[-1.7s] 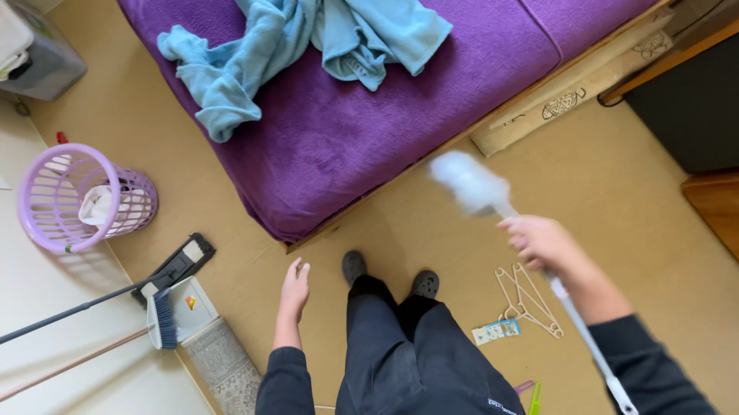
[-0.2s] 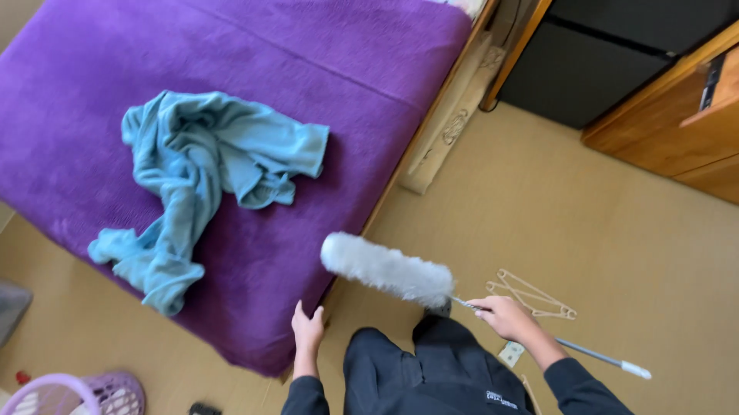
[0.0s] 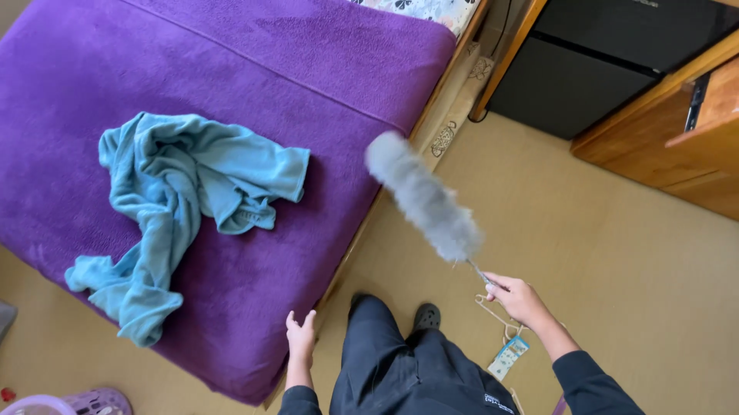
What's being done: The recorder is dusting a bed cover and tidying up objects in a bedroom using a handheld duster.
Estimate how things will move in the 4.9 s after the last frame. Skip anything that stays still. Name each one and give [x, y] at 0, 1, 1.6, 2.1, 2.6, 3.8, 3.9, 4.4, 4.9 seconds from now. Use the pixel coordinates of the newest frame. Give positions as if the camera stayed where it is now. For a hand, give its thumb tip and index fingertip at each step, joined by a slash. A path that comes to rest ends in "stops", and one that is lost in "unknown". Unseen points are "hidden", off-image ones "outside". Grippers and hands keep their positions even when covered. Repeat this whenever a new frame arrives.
fluffy gray duster with long handle: [445, 221] [406, 96] [373, 74] [364, 79] outside outside outside stops
purple fleece blanket: [231, 110] [231, 110] [231, 110] [231, 110] [231, 110] [251, 106] [257, 107] [287, 66] [275, 104]
left hand: [313, 309]/[290, 308] [148, 109]/[138, 112] [316, 129]/[294, 136] [291, 96]/[275, 104] [300, 70]/[275, 82] [389, 109]/[389, 125] [387, 106]/[392, 116] [413, 30]/[406, 32] [338, 131]/[324, 127]
right hand: [488, 289]/[482, 275] [424, 95]/[423, 98] [408, 28]/[398, 25] [387, 17]/[376, 17] outside outside outside [433, 54]/[439, 60] [385, 129]/[383, 135]

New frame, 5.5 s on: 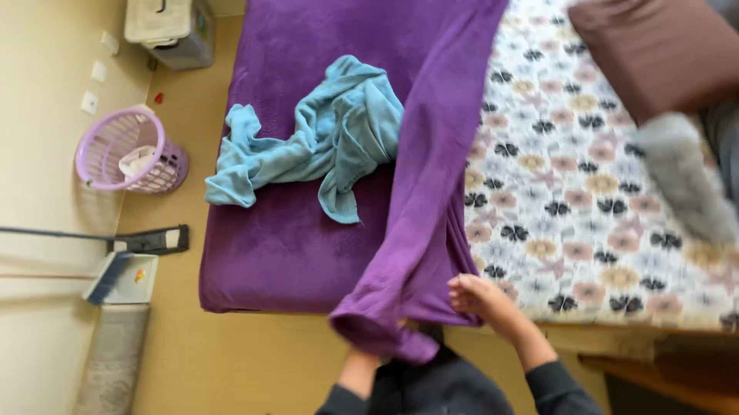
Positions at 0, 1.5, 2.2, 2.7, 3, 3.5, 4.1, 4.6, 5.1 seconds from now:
purple fleece blanket: [398, 173] [234, 152] [266, 156] [202, 72] [250, 49] [268, 19] outside outside outside
light blue fleece cloth: [318, 141] [318, 141] [318, 141] hidden hidden hidden outside outside outside
left hand: [347, 289]/[344, 273] [134, 225]/[164, 226] [94, 277]/[116, 269] [96, 121]/[119, 115] [133, 107]/[150, 98] [104, 20]/[125, 26] outside outside outside
right hand: [460, 288]/[452, 283] [200, 285]/[222, 277] [172, 277]/[173, 280] [67, 113]/[86, 110] [198, 168]/[205, 171] [210, 68]/[237, 94] outside outside/[256, 5] outside

